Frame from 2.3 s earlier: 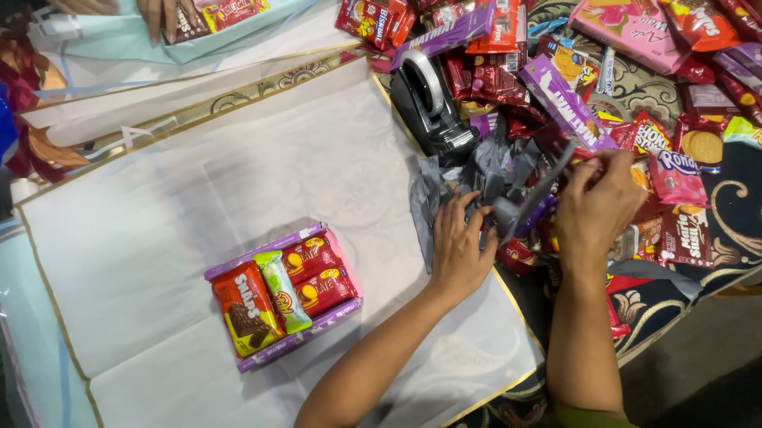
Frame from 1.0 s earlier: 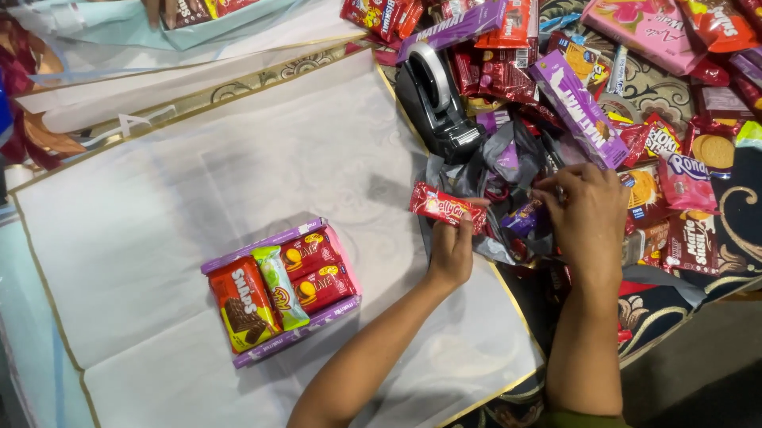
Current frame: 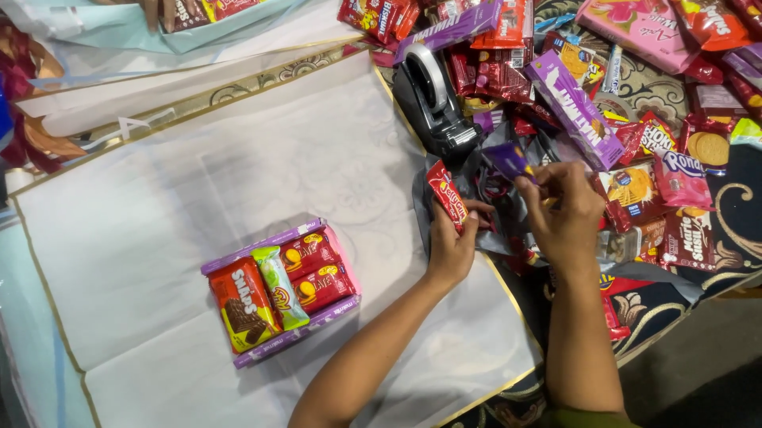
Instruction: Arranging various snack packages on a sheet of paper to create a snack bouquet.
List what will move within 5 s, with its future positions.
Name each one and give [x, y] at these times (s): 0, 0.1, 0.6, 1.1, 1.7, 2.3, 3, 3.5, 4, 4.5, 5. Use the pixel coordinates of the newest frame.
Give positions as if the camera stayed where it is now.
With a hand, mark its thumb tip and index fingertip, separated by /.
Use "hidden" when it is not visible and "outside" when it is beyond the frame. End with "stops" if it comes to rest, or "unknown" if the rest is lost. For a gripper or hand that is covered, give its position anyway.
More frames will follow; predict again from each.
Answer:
purple and yellow Jelly Gum packet: [510, 163] [500, 176] [438, 196] [464, 197] [457, 205] [456, 210] [459, 201] [481, 196] [362, 285] [289, 276] [287, 284]
left hand: [470, 209]/[469, 201] [466, 206]/[470, 199] [447, 200]/[457, 185] [455, 203]/[451, 174] [455, 199]/[468, 194] [448, 195]/[475, 211] [444, 207]/[452, 183] [445, 243]/[447, 214] [273, 372]/[262, 332] [141, 356]/[153, 316] [195, 343]/[204, 297]
right hand: [518, 180]/[540, 185] [497, 188]/[519, 188] [457, 230]/[453, 197] [466, 207]/[477, 189] [460, 213]/[469, 176] [457, 224]/[457, 178] [459, 220]/[465, 176] [458, 207]/[463, 183] [368, 294]/[369, 260] [305, 282]/[295, 251] [310, 291]/[297, 237]

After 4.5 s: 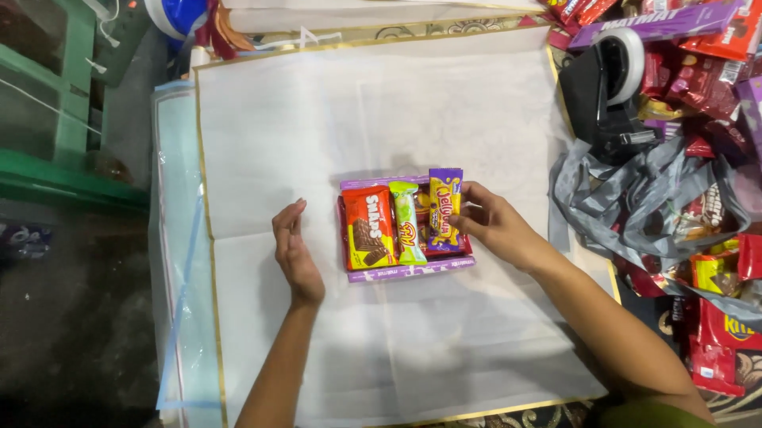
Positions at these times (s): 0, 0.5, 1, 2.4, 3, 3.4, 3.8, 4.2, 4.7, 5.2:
left hand: [296, 236]/[306, 206] [340, 241]/[349, 206] [347, 239]/[343, 200] [354, 235]/[355, 206] [354, 236]/[354, 207] [352, 236]/[357, 209] [356, 241]/[362, 212] [355, 242]/[370, 220] [353, 245]/[369, 222] [380, 280]/[391, 255]
right hand: [446, 222]/[441, 192] [445, 233]/[445, 180] [437, 237]/[445, 178] [455, 202]/[442, 175] [462, 188]/[457, 174] [431, 227]/[429, 194] [429, 229]/[430, 193] [430, 230]/[430, 195] [430, 229]/[430, 195] [429, 231]/[428, 212]

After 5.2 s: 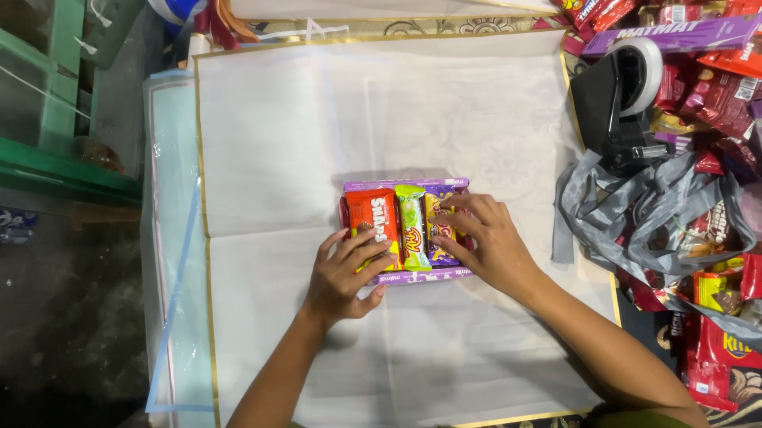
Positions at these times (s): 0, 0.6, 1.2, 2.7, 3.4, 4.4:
left hand: [384, 288]/[395, 262] [384, 284]/[393, 260] [346, 252]/[365, 234] [396, 284]/[404, 275] [396, 285]/[405, 272] [361, 244]/[363, 216]
right hand: [436, 240]/[435, 221] [438, 236]/[440, 213] [446, 227]/[455, 233] [410, 249]/[415, 185] [407, 253]/[411, 188] [450, 255]/[443, 189]

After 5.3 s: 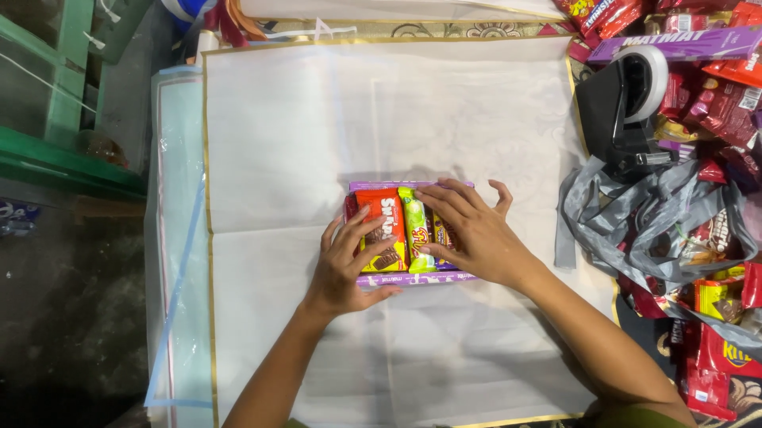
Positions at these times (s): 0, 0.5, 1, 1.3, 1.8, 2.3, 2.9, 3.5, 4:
purple and yellow Jelly Gum packet: [442, 232] [442, 231] [448, 229] [451, 230] [461, 226] [460, 229] [454, 236] [462, 231] [470, 226]
left hand: [403, 292]/[394, 242] [398, 286]/[403, 258] [396, 284]/[405, 258] [396, 283]/[404, 259] [396, 284]/[404, 259] [398, 284]/[405, 258] [396, 284]/[405, 258] [391, 296]/[396, 244] [517, 336]/[514, 257]
right hand: [418, 250]/[421, 197] [420, 251]/[419, 204] [451, 215]/[466, 226] [456, 220]/[466, 229] [462, 222]/[482, 215] [461, 238]/[474, 205] [418, 266]/[419, 203] [413, 276]/[417, 201] [578, 234]/[589, 203]

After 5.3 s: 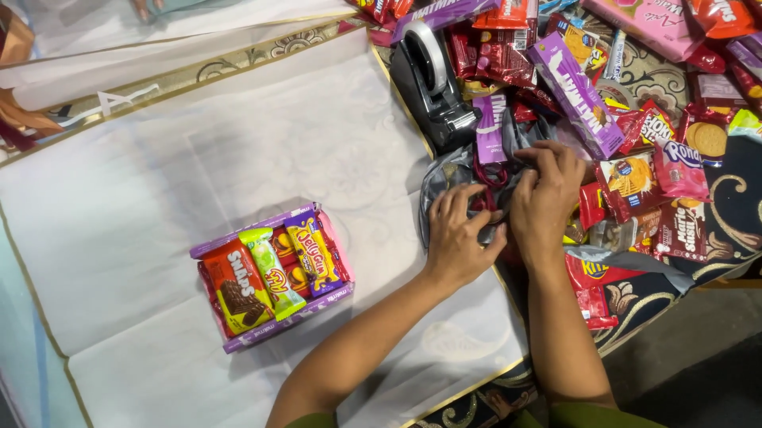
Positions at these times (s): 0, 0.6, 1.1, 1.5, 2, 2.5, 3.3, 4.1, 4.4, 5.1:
yellow Pily snack packet: hidden hidden hidden hidden hidden hidden [595, 148] [595, 148] [599, 146] [535, 182]
gray plastic bag: [482, 184] [477, 172] [480, 169] [486, 169] [481, 175] [491, 181] [492, 187] [490, 186] [484, 188] [484, 188]
small pink snack box: hidden hidden hidden hidden [588, 138] [575, 135] [697, 151] [595, 111] stops
long purple Matmat box: [575, 95] [575, 95] [575, 95] [575, 95] [522, 58] [515, 81] stops
pink Rondo packet: [680, 168] [680, 168] [680, 168] [680, 168] [680, 168] [680, 168] hidden [677, 152] [677, 147] [670, 160]
dark red Marie Susu packet: [580, 48] [580, 48] [580, 48] [580, 48] [570, 66] stops
brown packet with biscuit picture: [630, 183] [630, 183] [630, 183] [630, 183] [630, 183] [630, 183] [630, 183] [646, 183] [652, 183] [631, 184]
left hand: [501, 228]/[496, 221] [491, 226]/[480, 189] [489, 230]/[475, 172] [495, 223]/[496, 179] [502, 225]/[503, 182] [502, 218]/[489, 177] [475, 210]/[481, 179] [517, 231]/[509, 213] [497, 227]/[501, 213] [490, 227]/[486, 208]
right hand: [532, 173]/[518, 159] [467, 181]/[459, 160] [482, 175]/[502, 144] [531, 167]/[530, 141] [506, 160]/[512, 134] [564, 168]/[607, 132] [680, 149]/[736, 176] [583, 173]/[583, 169] [588, 163]/[586, 161] [555, 174]/[568, 155]

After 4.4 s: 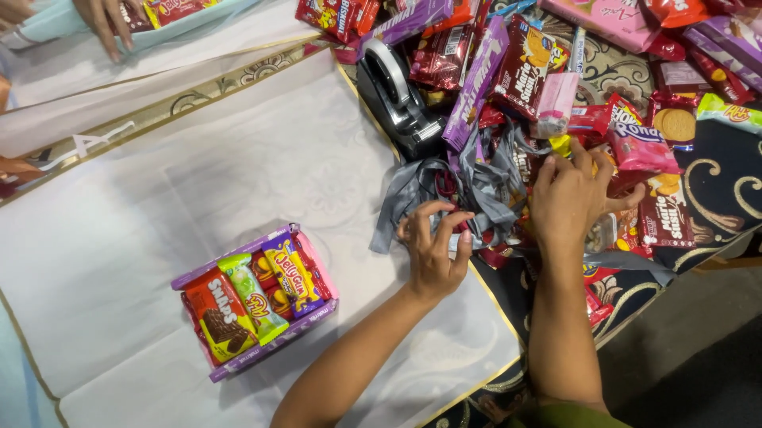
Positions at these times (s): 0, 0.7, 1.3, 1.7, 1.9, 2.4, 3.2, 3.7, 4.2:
yellow Pily snack packet: [561, 145] [488, 189] [384, 252] [281, 299] [233, 307] [224, 318] [236, 305] [239, 304] [249, 299]
red and yellow Snaps packet: [220, 315] [220, 315] [220, 315] [220, 315] [200, 296] [207, 292] [215, 296] stops
pink Rondo packet: [639, 139] [630, 153] [630, 153] hidden hidden hidden hidden hidden hidden
brown packet with biscuit picture: [619, 176] [596, 180] [596, 180] hidden hidden hidden hidden hidden hidden
left hand: [467, 234]/[470, 219] [458, 235]/[452, 216] [406, 276]/[383, 243] [248, 344]/[232, 321] [237, 331]/[213, 295] [253, 326]/[229, 290] stops
right hand: [556, 161]/[555, 159] [512, 179]/[526, 159] [409, 242]/[418, 218] [305, 298]/[301, 242] [259, 306]/[237, 259] [254, 347]/[228, 274] [256, 333]/[234, 269] [259, 330]/[234, 271] [268, 329]/[245, 272]

